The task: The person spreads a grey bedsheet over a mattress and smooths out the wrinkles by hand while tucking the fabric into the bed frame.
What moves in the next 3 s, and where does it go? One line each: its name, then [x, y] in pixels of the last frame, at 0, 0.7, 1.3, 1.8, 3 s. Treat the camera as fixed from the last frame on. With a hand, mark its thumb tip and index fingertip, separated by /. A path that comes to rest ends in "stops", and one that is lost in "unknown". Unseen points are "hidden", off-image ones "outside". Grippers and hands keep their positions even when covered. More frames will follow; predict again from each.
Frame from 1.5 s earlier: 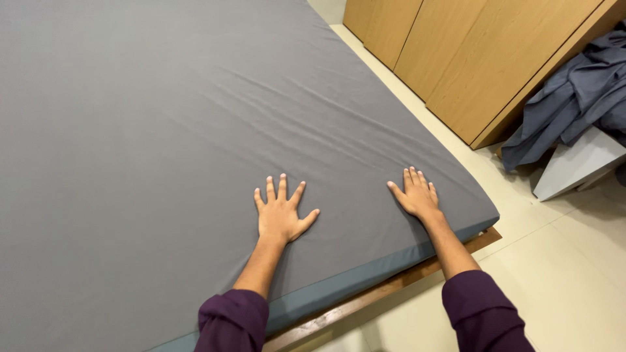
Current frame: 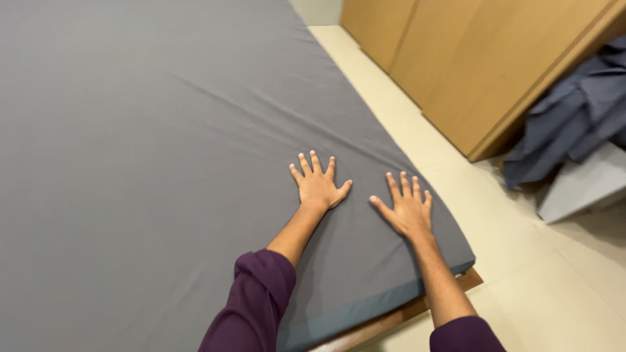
grey bedsheet: [210, 166] [224, 140] [220, 139] [219, 125] [232, 139]
left hand: [350, 182]/[330, 156] [316, 165]/[311, 152] [294, 162]/[279, 146] [301, 162]/[282, 152] [305, 166]/[277, 149]
right hand: [372, 200]/[392, 174] [335, 192]/[337, 168] [318, 149]/[321, 127] [236, 151]/[224, 143] [395, 172]/[407, 160]

